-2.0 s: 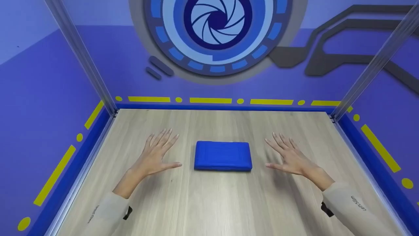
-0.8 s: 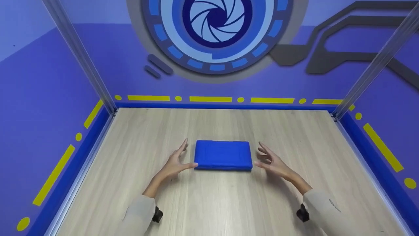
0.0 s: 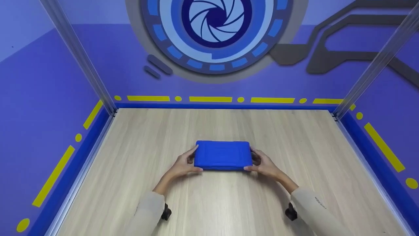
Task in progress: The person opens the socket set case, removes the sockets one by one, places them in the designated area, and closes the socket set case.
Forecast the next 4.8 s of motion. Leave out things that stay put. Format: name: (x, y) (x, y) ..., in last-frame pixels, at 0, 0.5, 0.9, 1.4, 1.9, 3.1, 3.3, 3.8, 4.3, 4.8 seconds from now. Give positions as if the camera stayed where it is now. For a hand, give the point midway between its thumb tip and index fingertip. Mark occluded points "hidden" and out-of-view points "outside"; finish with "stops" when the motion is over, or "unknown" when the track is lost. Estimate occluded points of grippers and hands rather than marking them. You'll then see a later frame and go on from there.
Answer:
blue plastic socket set case: (223, 155) (223, 157) (222, 163) (222, 166) (223, 162) stops
left hand: (203, 159) (202, 162) (201, 167) (201, 173) (202, 168) stops
right hand: (249, 159) (250, 162) (249, 167) (249, 172) (249, 166) (241, 170) (233, 176) (227, 172) (227, 170) (234, 178)

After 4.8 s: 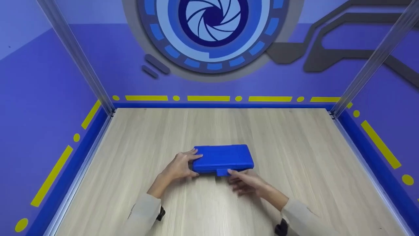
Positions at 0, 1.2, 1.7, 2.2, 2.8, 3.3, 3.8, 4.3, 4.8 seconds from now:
left hand: (203, 167) (198, 164) (198, 170) (200, 167) (198, 161) (197, 165) (198, 169) (198, 174) (196, 174)
right hand: (232, 177) (249, 165) (250, 170) (249, 170) (250, 164) (251, 145) (246, 153) (244, 162) (248, 165)

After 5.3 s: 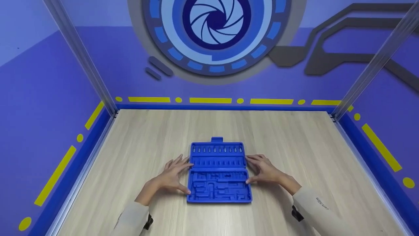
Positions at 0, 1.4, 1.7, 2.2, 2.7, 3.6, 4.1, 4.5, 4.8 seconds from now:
blue plastic socket set case: (219, 171) (211, 176) stops
small metal bit socket: (194, 150) (194, 150) (194, 150) (194, 150) (194, 150) (194, 150) (194, 150) (188, 140) (189, 144)
left hand: (194, 180) (187, 184) stops
right hand: (248, 171) (221, 154) (203, 151) (194, 153) (192, 155) (189, 154) stops

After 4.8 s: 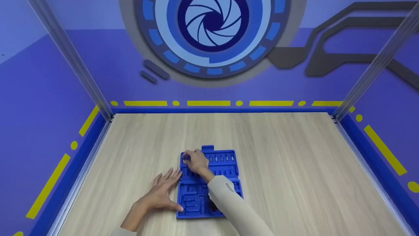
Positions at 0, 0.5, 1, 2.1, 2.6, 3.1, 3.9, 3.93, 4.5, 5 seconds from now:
small metal bit socket: (185, 157) (187, 154) (207, 146) (251, 146) (256, 147) (256, 154) stops
right hand: (187, 161) (190, 158) (209, 150) (253, 148) (257, 150) (256, 156) (258, 153) (257, 153) (225, 157) (195, 160)

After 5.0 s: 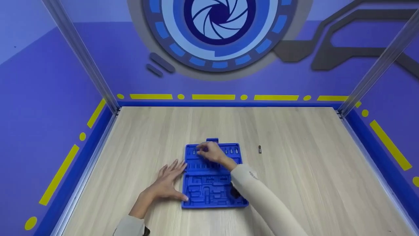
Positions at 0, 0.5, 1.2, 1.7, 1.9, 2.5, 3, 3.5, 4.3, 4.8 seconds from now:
small metal bit socket: (194, 152) (194, 152) (193, 147) (192, 141) (196, 138) (226, 134) (242, 133) (258, 141) (268, 149) (266, 149)
right hand: (200, 152) (197, 152) (196, 150) (195, 144) (198, 140) (228, 135) (243, 135) (258, 143) (269, 151) (267, 150)

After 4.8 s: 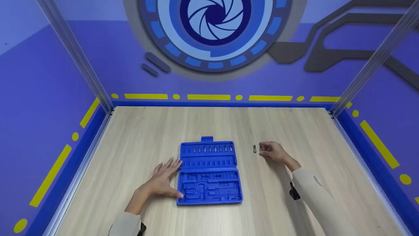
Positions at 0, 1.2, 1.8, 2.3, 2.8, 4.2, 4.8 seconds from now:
small metal bit socket: (194, 150) (194, 150) (194, 150) (195, 148) (195, 147) (211, 143) (228, 142)
right hand: (262, 150) (221, 146) (197, 151) (197, 151) (196, 151) (212, 143) (230, 142)

